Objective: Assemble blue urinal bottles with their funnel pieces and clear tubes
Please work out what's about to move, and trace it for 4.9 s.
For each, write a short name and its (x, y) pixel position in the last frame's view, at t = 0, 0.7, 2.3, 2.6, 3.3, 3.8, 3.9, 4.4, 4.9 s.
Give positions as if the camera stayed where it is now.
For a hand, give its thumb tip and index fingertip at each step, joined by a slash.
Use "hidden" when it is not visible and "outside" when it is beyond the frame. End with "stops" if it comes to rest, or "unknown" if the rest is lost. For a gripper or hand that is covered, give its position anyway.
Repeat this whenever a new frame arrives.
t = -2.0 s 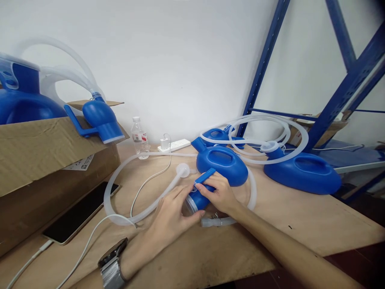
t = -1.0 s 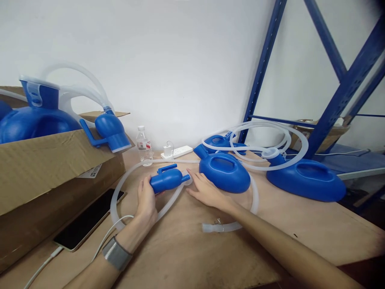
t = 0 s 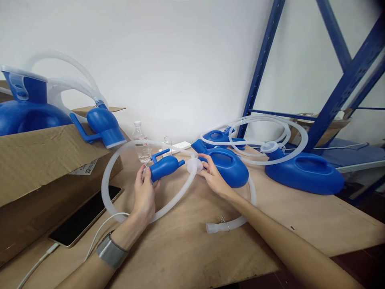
clear tube with white cap: (106, 177) (113, 175) (144, 221) (145, 219) (147, 222) (145, 222) (144, 223) (141, 234) (141, 237)
left hand: (147, 166)/(146, 162) (150, 165)/(150, 160) (154, 161)/(141, 153) unknown
right hand: (197, 170)/(196, 156) (195, 176)/(195, 162) (204, 172)/(186, 164) (202, 170)/(198, 150) (193, 169)/(197, 153) (195, 168)/(197, 155) (195, 168)/(198, 155) (193, 172)/(193, 166) (229, 238)/(203, 208)

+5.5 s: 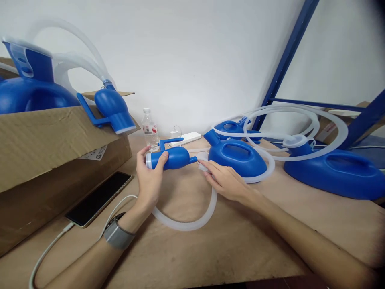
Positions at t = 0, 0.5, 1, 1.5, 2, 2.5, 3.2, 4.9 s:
blue funnel piece with handle: (171, 158) (179, 164) (184, 167) (186, 169) (181, 164) (183, 166) (174, 159) hidden
clear tube with white cap: (157, 213) (156, 213) (157, 213) (161, 214) (162, 213) (164, 213) (163, 210) (144, 179)
left hand: (165, 152)/(151, 146) (179, 160)/(163, 145) (190, 171)/(172, 147) (195, 176)/(173, 145) (186, 164)/(167, 144) (188, 165)/(167, 145) (176, 155)/(156, 145) unknown
right hand: (204, 171)/(196, 159) (203, 176)/(204, 169) (208, 179)/(206, 169) (209, 185)/(204, 172) (208, 177)/(208, 165) (210, 174)/(209, 168) (224, 151)/(216, 148) (207, 166)/(207, 162)

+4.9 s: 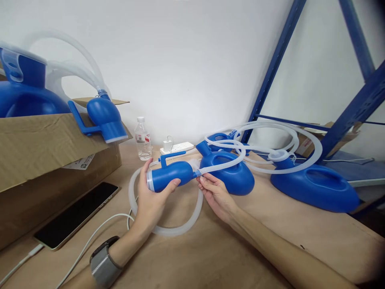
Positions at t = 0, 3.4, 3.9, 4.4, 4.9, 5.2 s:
blue funnel piece with handle: hidden (223, 234) (211, 214) stops
clear tube with white cap: (132, 193) (120, 197) (120, 197) (120, 197) (126, 192) (146, 197)
blue urinal bottle: (227, 171) (227, 171) (227, 171) (227, 171) (226, 172) (217, 169)

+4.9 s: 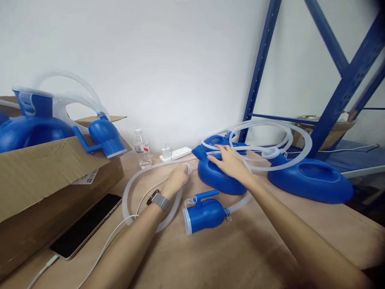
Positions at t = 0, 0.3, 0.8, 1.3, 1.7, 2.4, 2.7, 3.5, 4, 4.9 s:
clear tube with white cap: (126, 201) (146, 204) (134, 205) (138, 208) (140, 211) (145, 215) (141, 216) (141, 216) (121, 220) (130, 209)
blue urinal bottle: (221, 173) (213, 171) (208, 172) (208, 173) (209, 173) (209, 175) (209, 175) (209, 175) (210, 173) (218, 165)
left hand: (188, 176)/(189, 175) (167, 156)/(172, 151) (168, 151)/(169, 150) (180, 160)/(179, 157) (182, 167)/(184, 149) (185, 167)/(185, 156) (184, 166)/(186, 153) (180, 165)/(183, 152) (163, 152)/(163, 138) (154, 123)/(139, 107)
right hand: (211, 154)/(214, 145) (199, 156)/(200, 155) (195, 160)/(194, 159) (195, 163)/(195, 159) (196, 163)/(194, 159) (195, 164)/(192, 161) (195, 165)/(192, 160) (194, 164)/(190, 160) (196, 161)/(195, 155) (207, 141)/(205, 140)

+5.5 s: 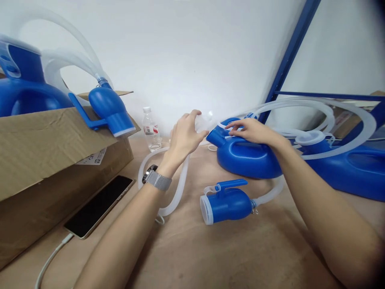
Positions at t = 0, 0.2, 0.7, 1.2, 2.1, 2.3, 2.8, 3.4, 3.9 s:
clear tube with white cap: (167, 210) (166, 208) (152, 212) (162, 217) (161, 218) (162, 218) (164, 218) stops
blue urinal bottle: (248, 157) (233, 160) (227, 161) (221, 162) (220, 164) (221, 163) stops
left hand: (207, 130)/(201, 114) (199, 132)/(192, 118) (184, 142)/(178, 132) (180, 149)/(178, 145) (188, 146)/(185, 129) (189, 147)/(187, 132) (193, 152)/(192, 137) (193, 154)/(193, 140) (194, 152)/(196, 140)
right hand: (228, 131)/(225, 129) (216, 137)/(212, 135) unknown

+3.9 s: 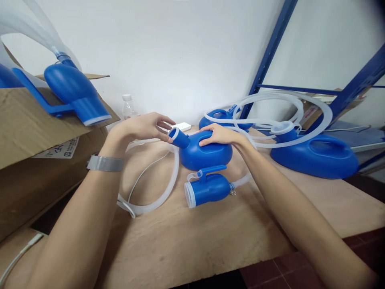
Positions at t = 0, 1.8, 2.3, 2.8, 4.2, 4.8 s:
blue urinal bottle: (205, 151) (208, 152) (209, 153) (212, 151) (217, 150) (218, 150)
left hand: (176, 142)/(179, 130) (175, 148)/(175, 135) (175, 152)/(174, 142) (172, 154)/(179, 150) (193, 142)/(189, 126) (188, 143)/(188, 125)
right hand: (198, 145)/(195, 138) (200, 146)/(196, 138) (201, 145)/(197, 136) (205, 144)/(201, 136) (209, 142)/(204, 134) (209, 143)/(204, 134)

